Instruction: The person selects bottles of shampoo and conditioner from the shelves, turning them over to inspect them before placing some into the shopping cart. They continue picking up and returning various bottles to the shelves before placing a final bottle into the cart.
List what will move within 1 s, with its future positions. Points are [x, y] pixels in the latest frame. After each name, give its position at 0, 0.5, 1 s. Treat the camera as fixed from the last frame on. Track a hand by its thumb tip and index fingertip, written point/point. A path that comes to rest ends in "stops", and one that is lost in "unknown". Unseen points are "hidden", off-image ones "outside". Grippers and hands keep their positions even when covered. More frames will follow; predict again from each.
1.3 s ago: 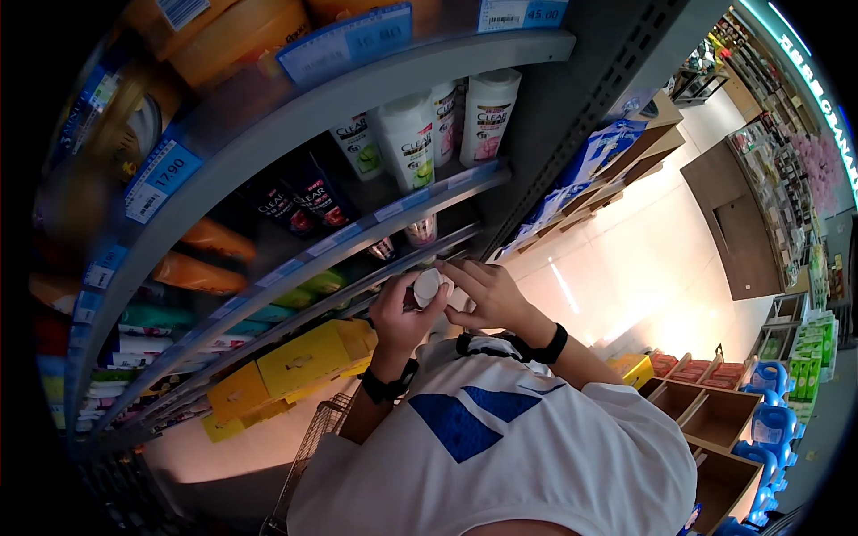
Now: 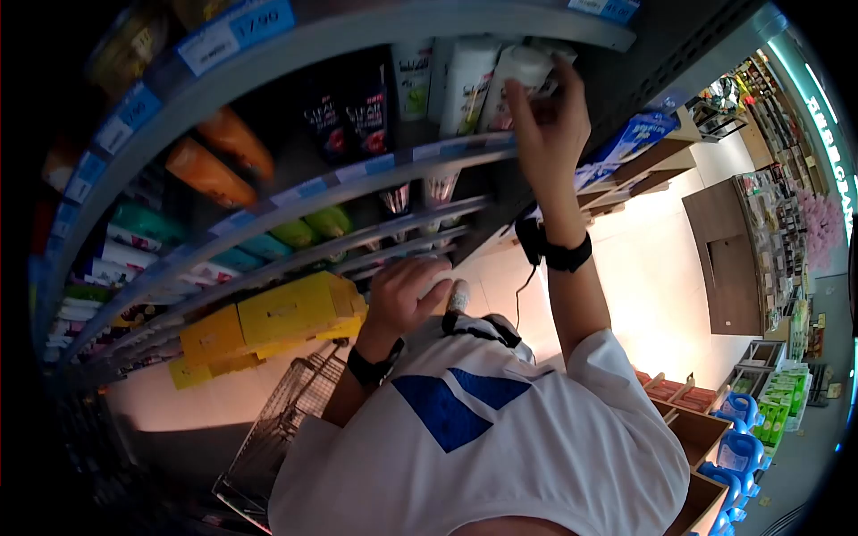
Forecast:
left hand: [447, 277]/[443, 264] [402, 329]/[397, 314] [410, 390]/[396, 378]
right hand: [511, 85]/[550, 59] [498, 192]/[507, 169] [496, 351]/[494, 338]

